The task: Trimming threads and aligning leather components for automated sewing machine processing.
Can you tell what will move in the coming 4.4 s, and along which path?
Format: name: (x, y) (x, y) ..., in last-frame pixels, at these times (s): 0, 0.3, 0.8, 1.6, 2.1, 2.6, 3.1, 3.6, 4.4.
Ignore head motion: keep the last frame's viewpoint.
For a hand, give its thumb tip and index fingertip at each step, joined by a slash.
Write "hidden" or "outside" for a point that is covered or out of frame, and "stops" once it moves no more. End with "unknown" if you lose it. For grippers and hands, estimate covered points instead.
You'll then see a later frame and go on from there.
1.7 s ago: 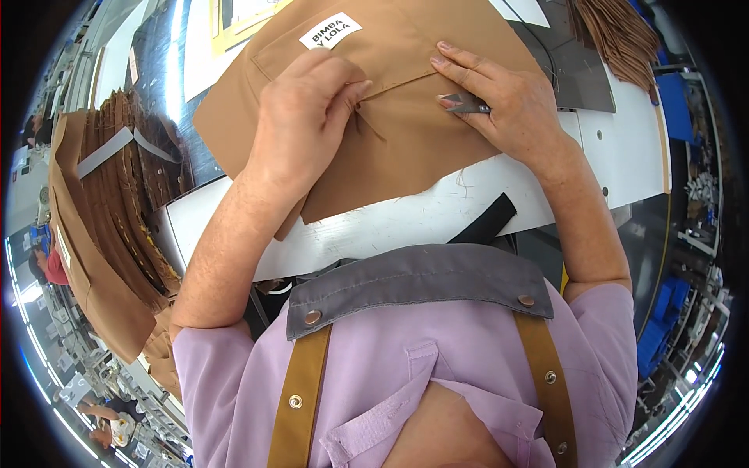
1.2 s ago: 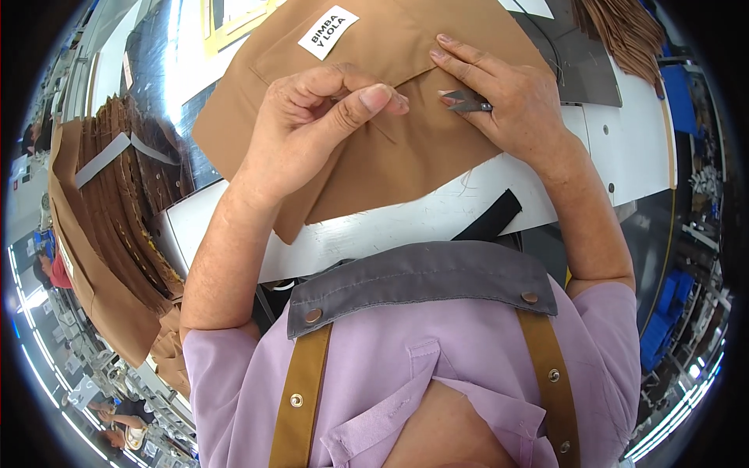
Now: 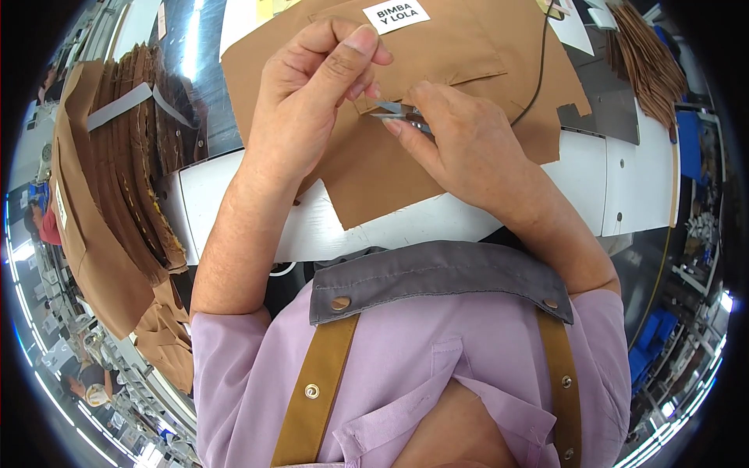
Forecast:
brown fabric panel with labelled pocket: (404, 88) (403, 86) (405, 85) (408, 91) (407, 92) (411, 92) (412, 95) (412, 99) (424, 96)
dark metal thread snips: (398, 113) (389, 115) (393, 120) (473, 126) stops
left hand: (364, 34)/(384, 56) (367, 37)/(388, 58) (351, 42)/(368, 67) (370, 105)/(363, 98) (348, 216)/(321, 211) (396, 100)/(388, 96) (408, 107)/(397, 94) (349, 74)/(348, 80) (401, 101)/(378, 112)
right hand: (392, 130)/(417, 116) (380, 129)/(410, 123) (386, 132)/(413, 123) (462, 127)/(459, 97) (461, 129)/(460, 99) (460, 127)/(460, 100) (461, 131)/(459, 101) (465, 128)/(461, 101) (472, 127)/(469, 102)

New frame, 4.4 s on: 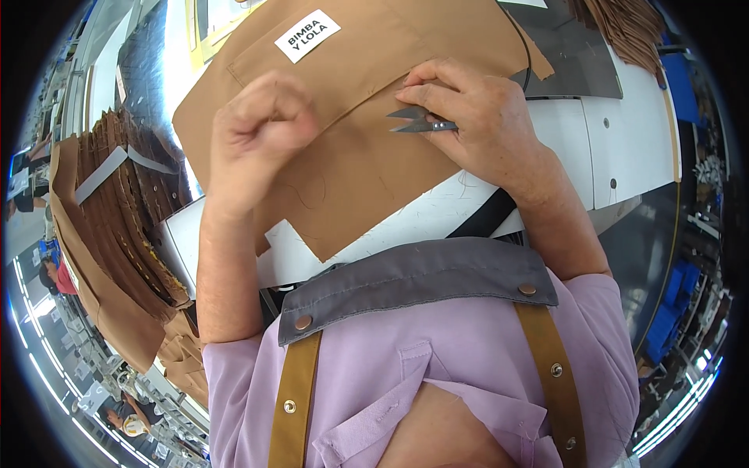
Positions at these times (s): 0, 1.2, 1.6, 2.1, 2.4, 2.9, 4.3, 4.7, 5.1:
brown fabric panel with labelled pocket: (351, 105) (374, 103) (362, 107) (362, 104) (359, 108) (348, 116) (293, 127) (367, 99) (379, 123)
dark metal thread snips: (421, 122) (468, 81) (478, 74) (485, 66) (498, 54) (511, 52) (630, 95) stops
left hand: (317, 124)/(304, 137) (394, 88)/(387, 83) (379, 84)/(365, 85) (389, 98)/(391, 74) (364, 158)/(388, 126) (329, 152)/(328, 94) (251, 85)/(228, 44) (285, 93)/(246, 67) (258, 92)/(242, 87)
right hand: (419, 121)/(407, 95) (466, 78)/(455, 63) (480, 70)/(467, 51) (481, 65)/(471, 37) (488, 52)/(484, 30) (495, 48)/(498, 21) (436, 116)/(453, 69) (476, 10)/(481, 13) (504, 4)/outside

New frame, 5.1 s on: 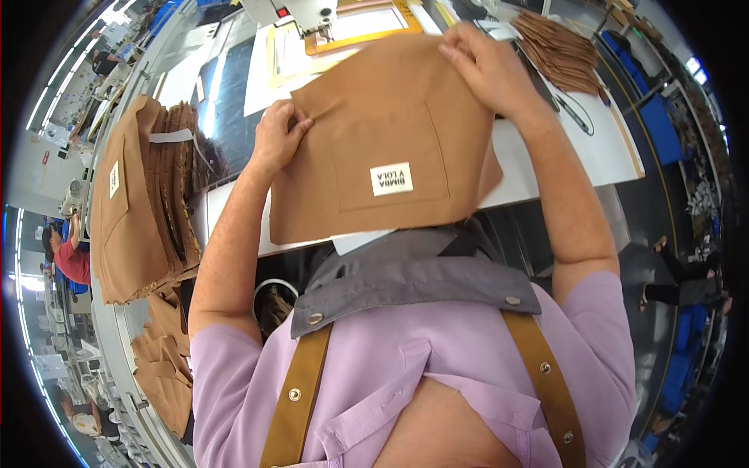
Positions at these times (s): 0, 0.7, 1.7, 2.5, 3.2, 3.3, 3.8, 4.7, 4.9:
brown fabric panel with labelled pocket: (384, 140) (436, 64) (393, 116) (377, 49) (364, 36) (364, 35) (371, 34) (378, 24) (377, 23)
white backing strip: hidden hidden hidden (434, 64) (434, 64) (434, 64) (433, 64) (386, 60) (366, 45)
left hand: (307, 120)/(297, 115) outside (301, 77)/(295, 85) (281, 62)/(279, 60) (312, 91)/(310, 74) (311, 86)/(315, 73) (340, 64)/(345, 58) (353, 37)/(350, 39) (354, 42)/(352, 41)
right hand: (442, 53)/(454, 47) outside (431, 38)/(446, 44) (420, 2)/outside (432, 36)/(429, 24) (434, 47)/(432, 37) (447, 70)/(437, 57) (402, 85)/(394, 61) (371, 86)/(365, 65)

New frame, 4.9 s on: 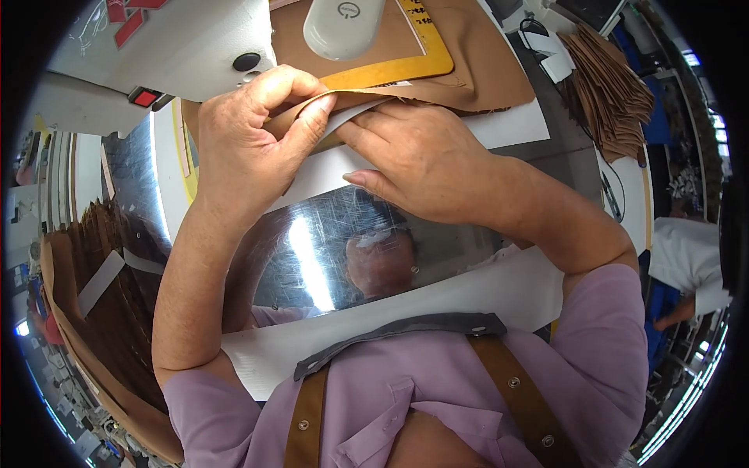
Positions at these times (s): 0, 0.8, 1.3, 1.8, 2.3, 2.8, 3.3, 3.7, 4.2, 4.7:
brown fabric panel with labelled pocket: (369, 53) (337, 82) (343, 90) (342, 77) (338, 79) (329, 80) (345, 72) (353, 58) (326, 61) (312, 75)
left hand: (320, 102)/(316, 98) (263, 151)/(279, 125) (317, 199)/(327, 146) (301, 146)/(301, 132) (310, 175)/(318, 156) (262, 163)/(269, 139) (260, 159)/(268, 135) (260, 151)/(269, 128) (281, 177)/(243, 124) (274, 184)/(217, 124)
right hand: (358, 184)/(344, 142) (450, 135)/(428, 97) (475, 116)/(451, 89) (477, 100)/(456, 83) (472, 109)/(458, 75) (454, 94)/(448, 60) (461, 46)/(458, 17) outside outside (469, 17)/outside

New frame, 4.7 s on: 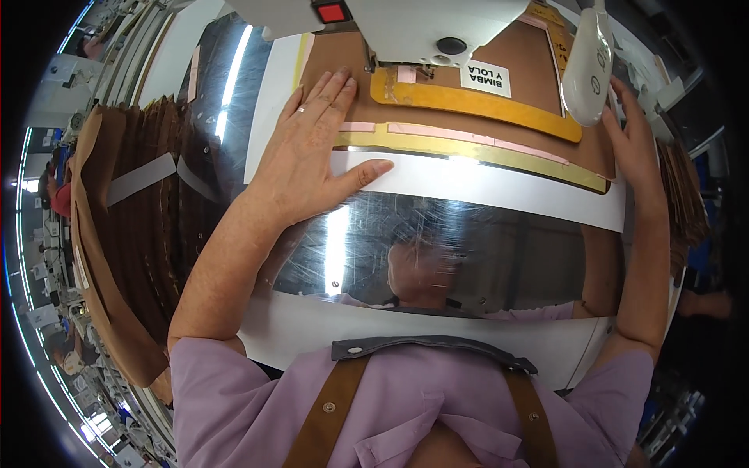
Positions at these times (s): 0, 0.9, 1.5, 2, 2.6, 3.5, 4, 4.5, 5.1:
brown fabric panel with labelled pocket: (456, 82) (452, 78) (459, 77) (490, 92) (497, 95) (498, 90) (464, 80) (469, 81) (456, 96)
left hand: (382, 166)/(346, 81) (339, 173)/(308, 106) (334, 164)/(314, 98) (332, 169)/(323, 100) (323, 166)/(316, 102) (317, 165)/(306, 98) (286, 136)/(274, 117) (301, 129)/(306, 96) (284, 113)/(287, 113)
right hand: (600, 97)/(608, 75) (595, 160)/(596, 120) (573, 191)/(582, 144) (576, 187)/(594, 147) (580, 192)/(597, 165) (590, 185)/(609, 151) (594, 185)/(608, 155) (595, 186)/(608, 154) (592, 165)/(607, 136)

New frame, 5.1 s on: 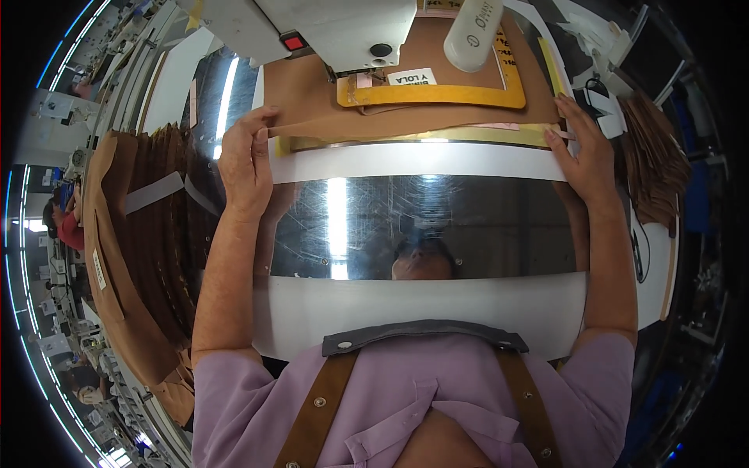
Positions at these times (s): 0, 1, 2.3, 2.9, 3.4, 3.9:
brown fabric panel with labelled pocket: (410, 94) (348, 251) (338, 244) (347, 255) (349, 269) (366, 258)
left hand: (271, 126)/(274, 127) (411, 312)/(413, 252) (368, 308)/(380, 282) (348, 259)/(314, 232) (317, 276)/(306, 270) (328, 247)/(326, 240)
right hand: (549, 131)/(559, 102) (551, 137)/(553, 112) (458, 287)/(461, 266) (457, 285)/(458, 257) (433, 270)/(437, 239) (437, 278)/(442, 227)

